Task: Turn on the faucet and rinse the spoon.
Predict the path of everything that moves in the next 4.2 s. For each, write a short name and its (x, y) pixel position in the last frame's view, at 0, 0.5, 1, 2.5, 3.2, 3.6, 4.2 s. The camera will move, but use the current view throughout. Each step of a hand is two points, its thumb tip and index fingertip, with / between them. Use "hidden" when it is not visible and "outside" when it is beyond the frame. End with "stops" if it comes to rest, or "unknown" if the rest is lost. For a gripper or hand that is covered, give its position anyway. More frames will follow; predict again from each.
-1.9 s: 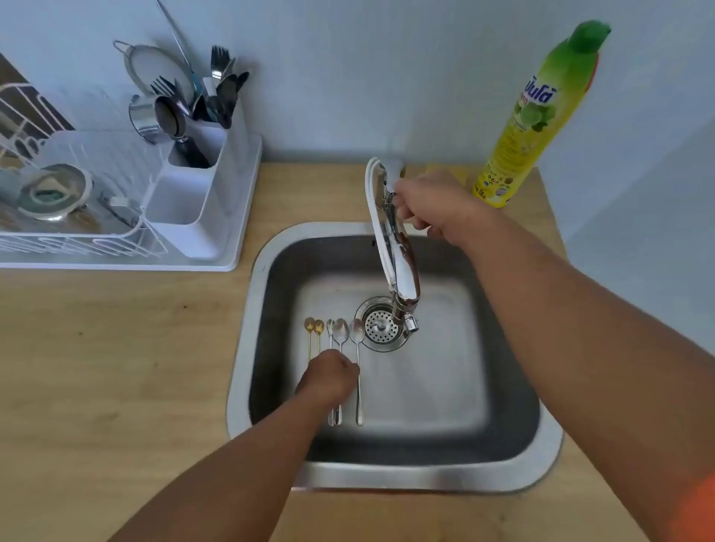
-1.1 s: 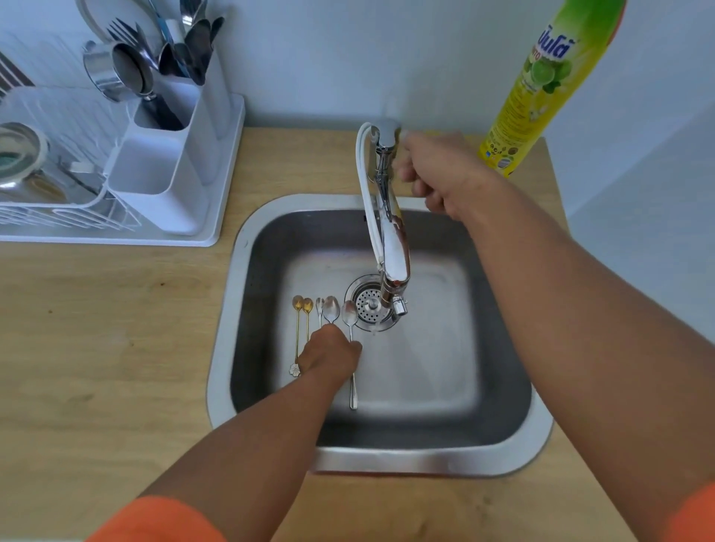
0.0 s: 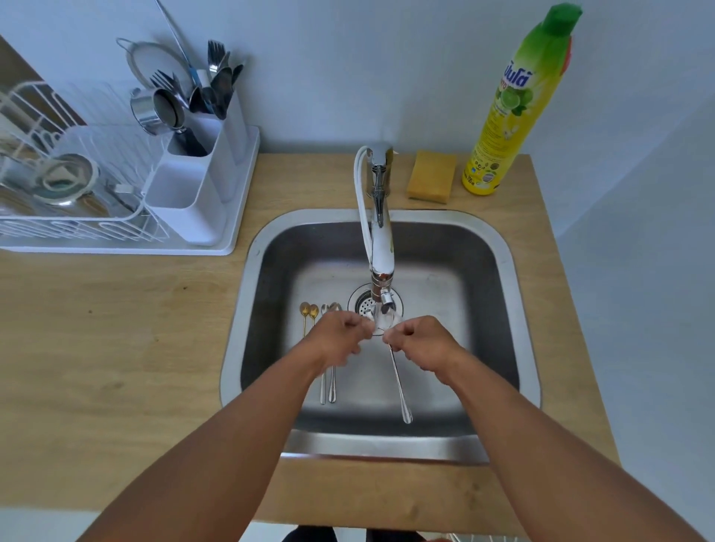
left hand: (373, 324)/(372, 328) (365, 310)/(388, 318) (374, 296)/(386, 320) (368, 305)/(394, 305) (381, 316)/(394, 314) (367, 304)/(387, 315) (373, 302)/(374, 315)

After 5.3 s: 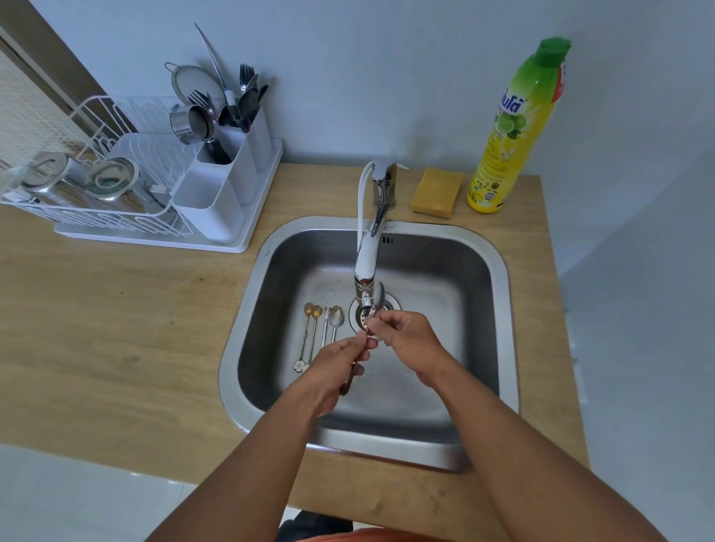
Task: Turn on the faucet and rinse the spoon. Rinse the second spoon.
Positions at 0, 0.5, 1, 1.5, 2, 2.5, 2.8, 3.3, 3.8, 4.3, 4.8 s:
silver long-handled spoon: (364, 339) (369, 334) (362, 336) (363, 336) (373, 329) (380, 333) (401, 341) (406, 353) stops
silver long-handled spoon: (332, 346) (332, 346) (332, 346) (332, 346) (332, 346) (332, 346) (332, 346) (332, 346) (328, 347) (347, 362) (374, 367)
left hand: (364, 332)/(376, 348) (363, 333)/(374, 343) (359, 323)/(377, 339) (363, 326)/(364, 338) (365, 338)/(379, 349) (367, 363)/(368, 368) (356, 368)/(356, 376) (325, 348)/(322, 360) (330, 346)/(327, 353) (350, 355)/(340, 367) (366, 360)/(366, 370)
right hand: (370, 321)/(366, 323) (373, 312)/(371, 316) (369, 318)/(367, 329) (367, 317)/(363, 326) (379, 308)/(377, 312) (382, 321)/(379, 327) (401, 333)/(403, 339) (410, 348)/(409, 354) (407, 345)/(413, 352) (383, 349)/(385, 358) (370, 346)/(372, 352)

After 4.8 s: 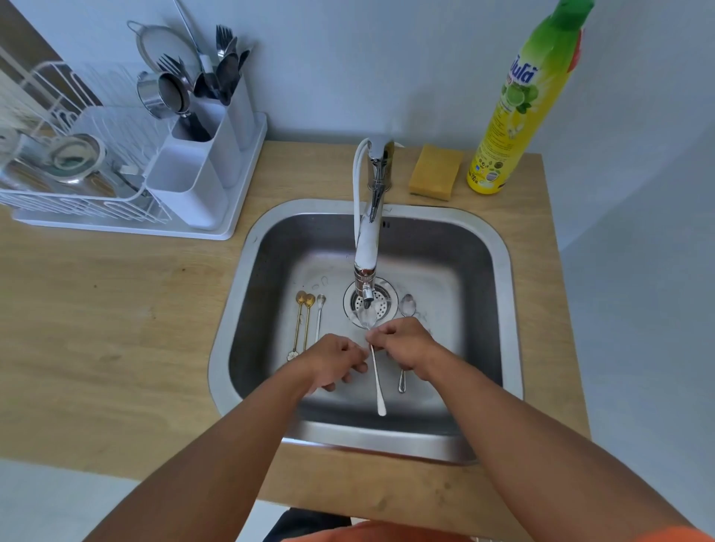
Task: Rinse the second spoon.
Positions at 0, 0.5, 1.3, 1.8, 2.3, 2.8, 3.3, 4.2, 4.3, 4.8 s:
silver long-handled spoon: (374, 360) (388, 365) (390, 359) (391, 359) (393, 356) (400, 356) (398, 352) (387, 358) stops
left hand: (364, 350)/(363, 360) (378, 315)/(367, 320) (360, 303)/(373, 316) (361, 299)/(374, 311) (357, 293)/(368, 319) (362, 315)/(377, 318) (359, 294)/(373, 317) (374, 298)/(370, 301) (364, 297)/(367, 306) (378, 328)/(368, 321)
right hand: (367, 336)/(370, 342) (379, 343)/(383, 353) (376, 336)/(377, 345) (378, 333)/(377, 344) (372, 338)/(375, 351) (386, 334)/(390, 350) (378, 333)/(377, 339) (374, 331)/(370, 342) (373, 331)/(371, 345) (375, 330)/(378, 348)

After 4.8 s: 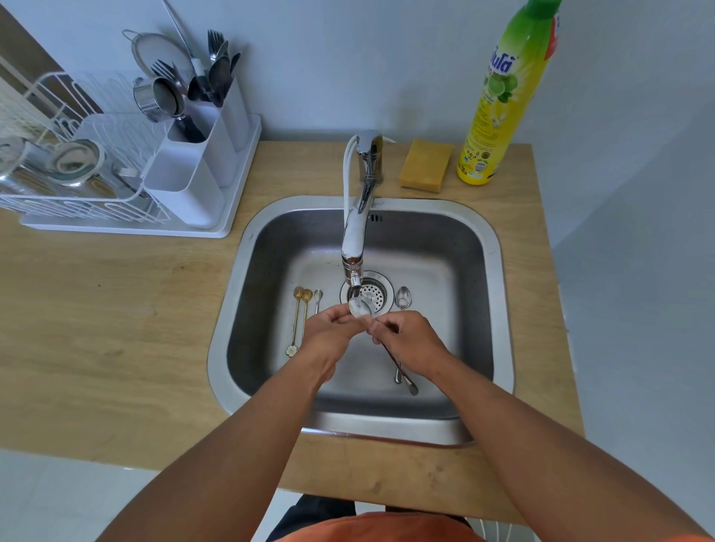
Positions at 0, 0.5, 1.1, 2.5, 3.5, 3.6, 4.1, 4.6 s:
silver long-handled spoon: (384, 345) (389, 343) (387, 344) (377, 351) (365, 308) (368, 301) (360, 315) (365, 311)
left hand: (372, 319)/(362, 312) (348, 299)/(363, 312) (351, 304)/(359, 313) (369, 308)/(367, 313) (357, 317)/(369, 329) (353, 323)/(368, 337) (358, 313)/(366, 328) (358, 331)/(370, 340)
right hand: (368, 320)/(371, 338) (374, 325)/(376, 339) (375, 329)/(377, 343) (367, 326)/(367, 341) (376, 282)/(370, 290) (379, 276)/(372, 282) (367, 297)/(359, 303) (367, 288)/(361, 295)

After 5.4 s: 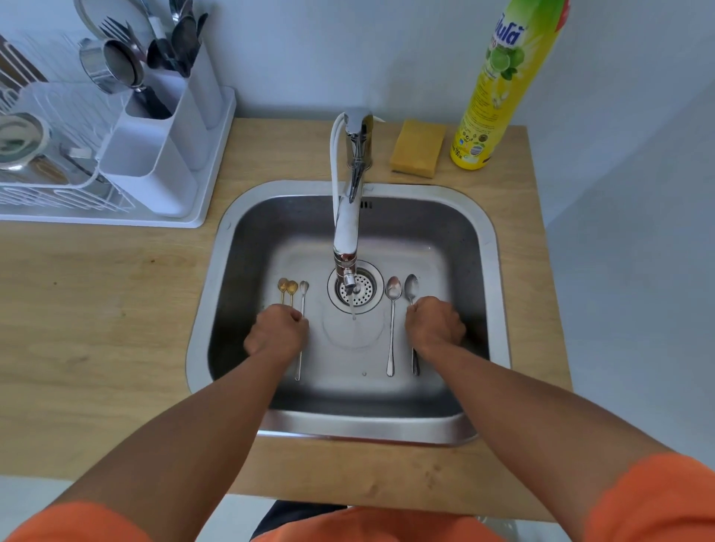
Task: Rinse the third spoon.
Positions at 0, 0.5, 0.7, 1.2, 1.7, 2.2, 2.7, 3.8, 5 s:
slim silver spoon with small bowl: (302, 331) (302, 331) (308, 333) (357, 342) (371, 354) (384, 348) (384, 340) (380, 340) (370, 346)
left hand: (302, 319)/(304, 325) (303, 325)/(299, 334) (307, 328)/(300, 340) (354, 329)/(356, 342) (352, 307)/(347, 305) (353, 295)/(354, 300) (343, 293)/(350, 298) (340, 283)/(363, 290) (349, 293)/(359, 291)
right hand: (416, 308)/(419, 316) (413, 309)/(420, 317) (410, 309)/(420, 321) (352, 310)/(353, 320) (363, 333)/(371, 343) (370, 325)/(375, 336) (369, 317)/(374, 328) (366, 321)/(371, 329) (363, 322)/(362, 336)

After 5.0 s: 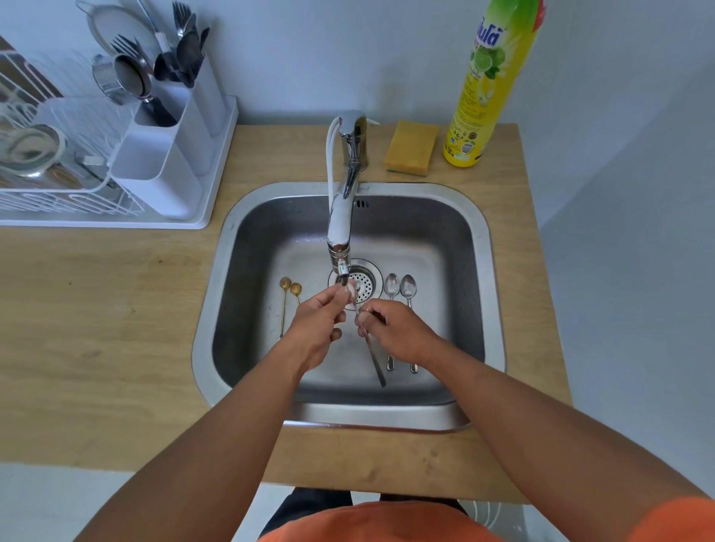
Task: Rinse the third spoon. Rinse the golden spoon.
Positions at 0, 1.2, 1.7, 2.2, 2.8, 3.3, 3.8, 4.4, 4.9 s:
slim silver spoon with small bowl: (366, 336) (354, 324) (355, 303) (350, 301) (346, 314) (345, 311) (350, 314) (416, 325) (421, 326)
left hand: (347, 288)/(357, 286) (336, 294)/(343, 297) (349, 320)/(353, 328) (341, 312)/(352, 319) (351, 318)/(356, 331) (349, 305)/(353, 317) (351, 306)/(366, 318) (302, 317)/(308, 323) (304, 326)/(301, 337)
right hand: (361, 316)/(360, 329) (346, 293)/(344, 299) (359, 278)/(359, 282) (359, 274)/(355, 278) (352, 286)/(347, 291) (354, 284)/(349, 288) (354, 285)/(350, 293) (423, 300)/(415, 306) (432, 306)/(422, 307)

